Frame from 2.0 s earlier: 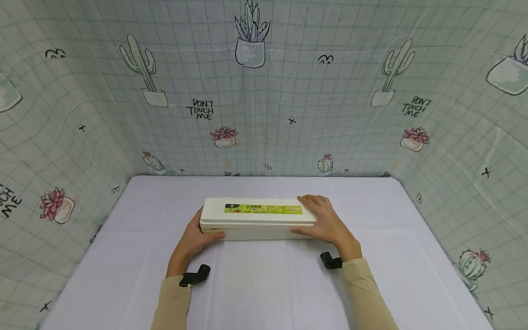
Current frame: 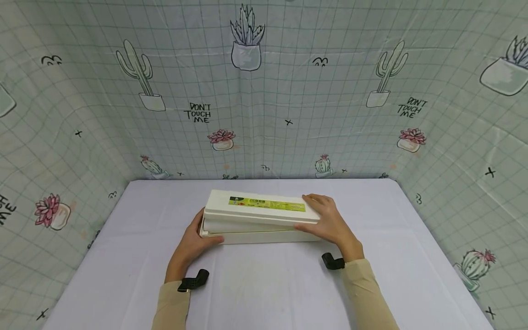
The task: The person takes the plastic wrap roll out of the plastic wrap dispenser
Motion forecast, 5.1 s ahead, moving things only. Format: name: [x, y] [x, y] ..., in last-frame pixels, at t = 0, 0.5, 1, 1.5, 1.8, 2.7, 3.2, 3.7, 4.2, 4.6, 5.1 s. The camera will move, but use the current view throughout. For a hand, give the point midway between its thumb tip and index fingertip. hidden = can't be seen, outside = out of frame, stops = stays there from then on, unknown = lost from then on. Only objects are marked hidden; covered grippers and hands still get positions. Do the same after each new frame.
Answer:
white dispenser lid with yellow-green label: [267, 206] [274, 201] [281, 196] [290, 191] [295, 189] [319, 182] [330, 182] [338, 183] [345, 184] [351, 186] [360, 186]
right hand: [301, 210] [307, 207] [314, 203] [322, 200] [327, 199] [349, 196] [358, 197] [367, 198] [373, 200] [379, 200] [389, 203]

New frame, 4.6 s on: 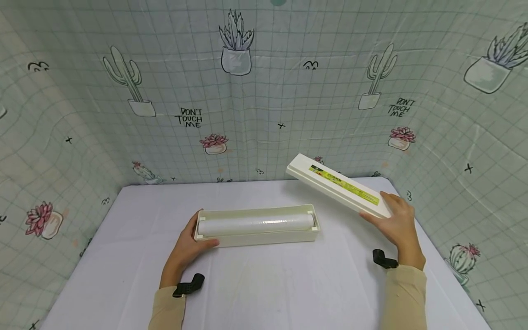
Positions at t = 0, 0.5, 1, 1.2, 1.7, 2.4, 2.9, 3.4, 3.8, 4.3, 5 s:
white dispenser lid with yellow-green label: [344, 186] [353, 187] [362, 190] [366, 190] [373, 192] [377, 195] [376, 199] [377, 200] [378, 202] [377, 204] [375, 207]
right hand: [372, 200] [381, 203] [389, 207] [394, 208] [400, 212] [403, 216] [402, 219] [402, 221] [402, 223] [402, 224] [398, 226]

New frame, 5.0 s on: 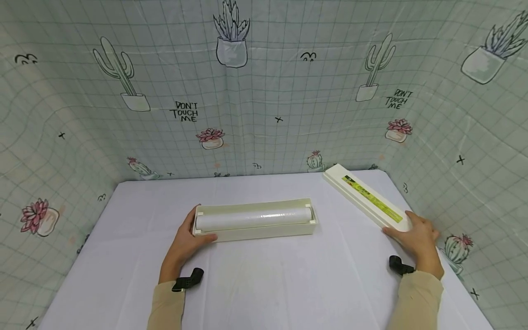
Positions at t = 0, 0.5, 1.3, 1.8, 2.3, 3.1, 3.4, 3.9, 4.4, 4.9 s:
right hand: [396, 219] [388, 207] [336, 201] [320, 199] [304, 201] [290, 207] [288, 211] stops

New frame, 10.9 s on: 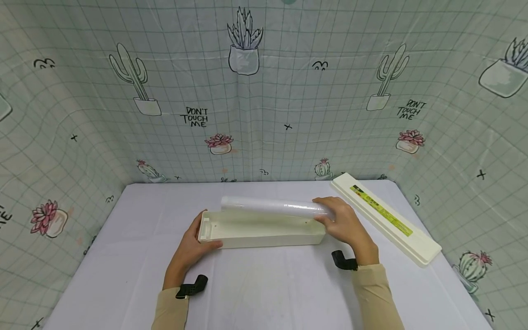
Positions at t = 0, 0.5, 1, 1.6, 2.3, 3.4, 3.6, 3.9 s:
plastic wrap roll: [280, 207] [287, 204] [295, 201] [302, 199] [309, 195] [319, 195] stops
right hand: [315, 208] [321, 206] [327, 205] [334, 204] [340, 201] [348, 203] stops

